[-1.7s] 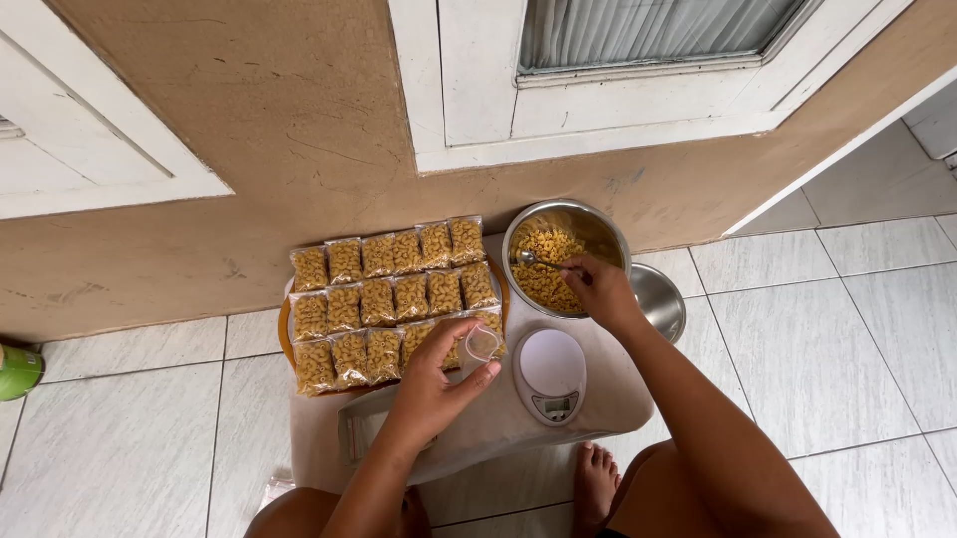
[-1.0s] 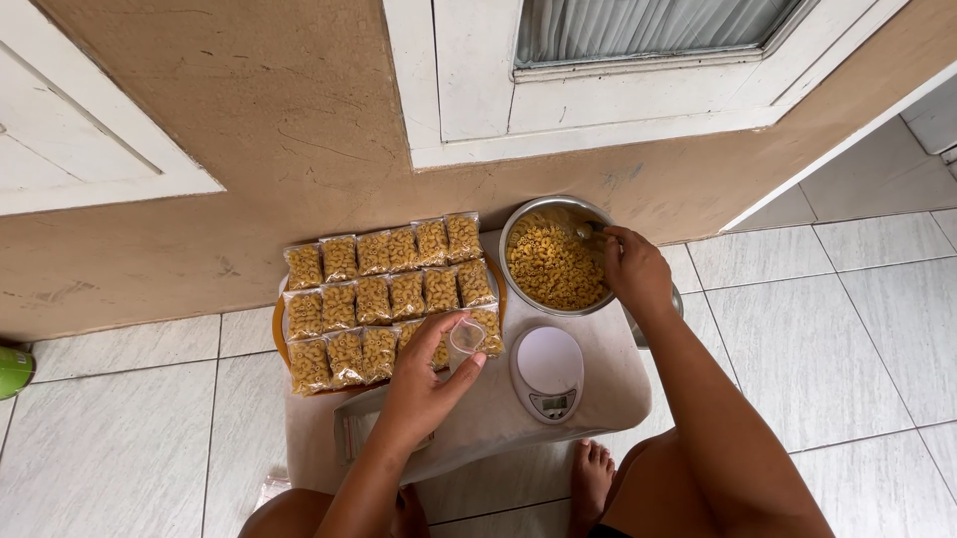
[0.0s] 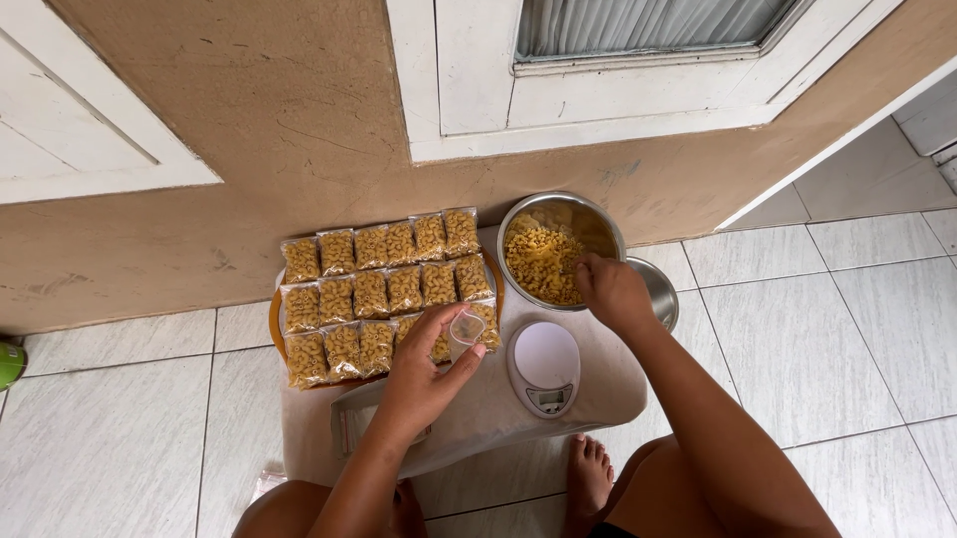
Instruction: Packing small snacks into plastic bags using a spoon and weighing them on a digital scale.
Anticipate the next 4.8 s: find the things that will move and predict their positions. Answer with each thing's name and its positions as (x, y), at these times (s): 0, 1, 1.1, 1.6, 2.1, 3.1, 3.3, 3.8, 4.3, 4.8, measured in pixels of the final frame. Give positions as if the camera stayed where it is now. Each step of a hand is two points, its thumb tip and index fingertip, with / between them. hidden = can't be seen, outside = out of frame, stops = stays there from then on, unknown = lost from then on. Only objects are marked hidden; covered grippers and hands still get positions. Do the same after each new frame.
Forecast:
long metal spoon: (570, 272) (593, 253) (594, 253) (591, 251) (579, 238) (579, 245) (587, 241) (581, 254) stops
right hand: (581, 267)/(579, 265) (622, 253)/(609, 252) (624, 251)/(613, 250) (622, 251)/(609, 249) (627, 235)/(609, 233) (635, 246)/(615, 243) (623, 240)/(609, 240) (610, 251)/(597, 250) stops

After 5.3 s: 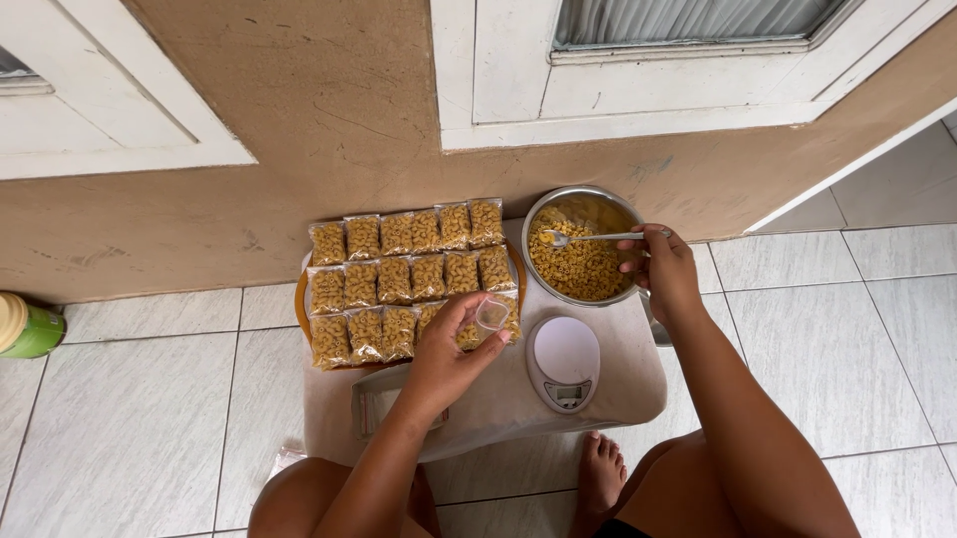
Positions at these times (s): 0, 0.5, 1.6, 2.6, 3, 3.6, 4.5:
long metal spoon: (609, 236) (578, 288) (605, 248) (607, 251) (608, 237) (588, 282) (620, 247)
small clear open plastic bag: (490, 317) (490, 316) (490, 317) (491, 318) (491, 316) (496, 316) (524, 286)
left hand: (507, 338)/(491, 296) (507, 339)/(489, 298) (507, 337)/(491, 296) (508, 338)/(492, 296) (508, 336)/(492, 296) (511, 338)/(495, 298) (544, 309)/(529, 263)
right hand: (651, 231)/(632, 232) (637, 282)/(615, 282) (637, 247)/(623, 246) (642, 247)/(628, 247) (653, 232)/(633, 232) (647, 276)/(623, 276) (659, 243)/(644, 242)

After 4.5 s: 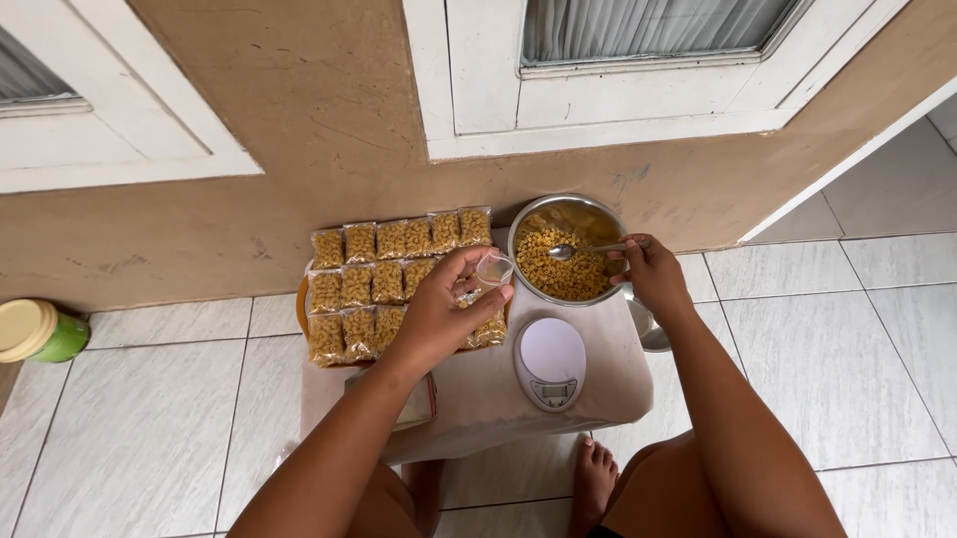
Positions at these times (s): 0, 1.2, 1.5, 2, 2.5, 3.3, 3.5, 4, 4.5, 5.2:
long metal spoon: (598, 248) (583, 257) (589, 245) (565, 251) (582, 241) (586, 257) (587, 257) (588, 255) (580, 254) (575, 237)
small clear open plastic bag: (490, 273) (481, 257) (483, 261) (488, 268) stops
left hand: (508, 293)/(497, 253) (496, 271)/(486, 236) (493, 280)/(484, 245) (504, 286)/(493, 254) stops
right hand: (633, 243)/(621, 243) (619, 249)/(607, 252) (626, 237)/(611, 240) (619, 248)/(599, 248) (613, 239)/(601, 240) (618, 252)/(605, 254) (619, 251)/(604, 254) (623, 248)/(611, 252) (613, 248)/(600, 251) (627, 231)/(607, 230)

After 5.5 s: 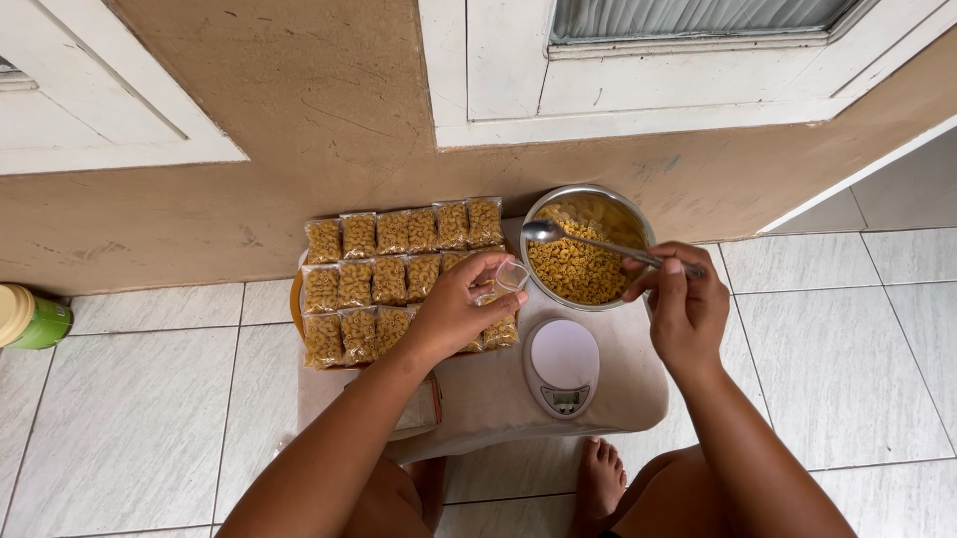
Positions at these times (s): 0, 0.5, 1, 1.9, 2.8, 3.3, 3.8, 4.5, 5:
right hand: (675, 260)/(650, 254) (631, 249)/(616, 250) (640, 251)/(623, 251) (665, 232)/(643, 228) (631, 245)/(619, 247) (639, 251)/(623, 252) (641, 250)/(625, 253) (653, 247)/(636, 249) (668, 237)/(644, 236)

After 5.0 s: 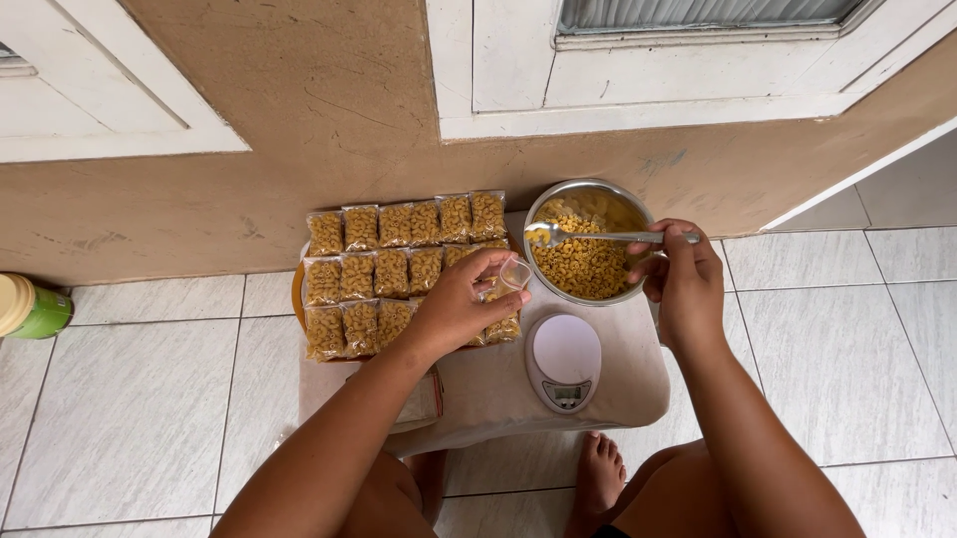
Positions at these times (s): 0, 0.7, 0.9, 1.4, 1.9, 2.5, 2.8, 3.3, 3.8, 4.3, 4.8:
long metal spoon: (615, 236) (605, 248) (602, 253) (606, 252) (612, 251) (615, 232) (598, 262) (603, 245) (606, 250) (605, 253) (612, 235)
right hand: (674, 232)/(651, 231) (639, 242)/(625, 243) (633, 247)/(616, 250) (645, 246)/(628, 248) (655, 245)/(639, 247) (678, 230)/(653, 227) (664, 267)/(637, 265) (642, 239)/(628, 241) (642, 244)/(625, 248) (645, 246)/(627, 248) (660, 231)/(638, 231)

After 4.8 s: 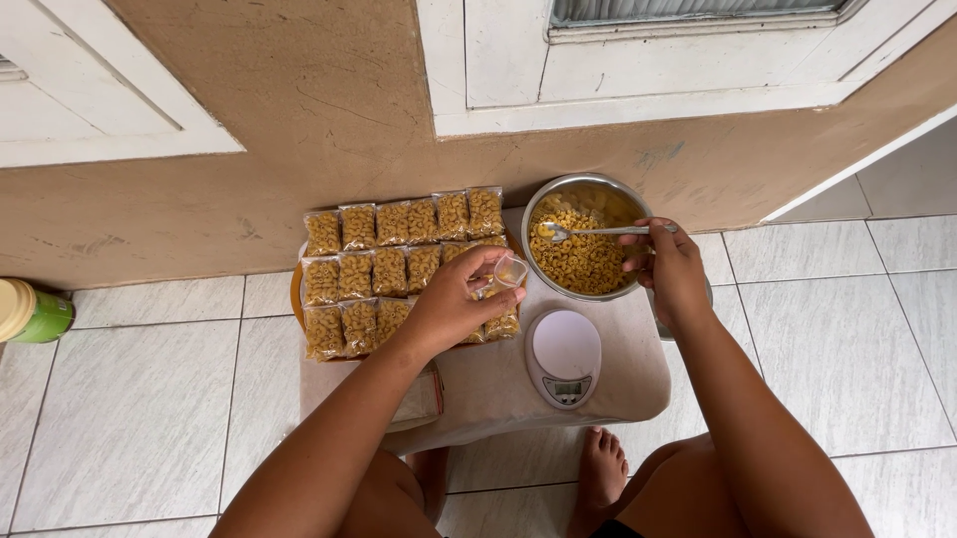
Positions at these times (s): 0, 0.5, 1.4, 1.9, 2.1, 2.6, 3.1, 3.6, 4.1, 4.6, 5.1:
long metal spoon: (610, 230) (595, 259) (600, 247) (602, 248) (601, 247) (595, 248) (596, 248) (594, 245) (594, 242) (607, 222) (609, 237)
right hand: (657, 225)/(636, 226) (657, 266)/(632, 262) (636, 240)/(619, 244) (637, 241)/(621, 244) (641, 242)/(624, 243) (632, 245)/(616, 245) (636, 244)/(619, 244) (632, 242)/(616, 242) (633, 241)/(616, 240) (659, 222)/(637, 218) (673, 244)/(648, 239)

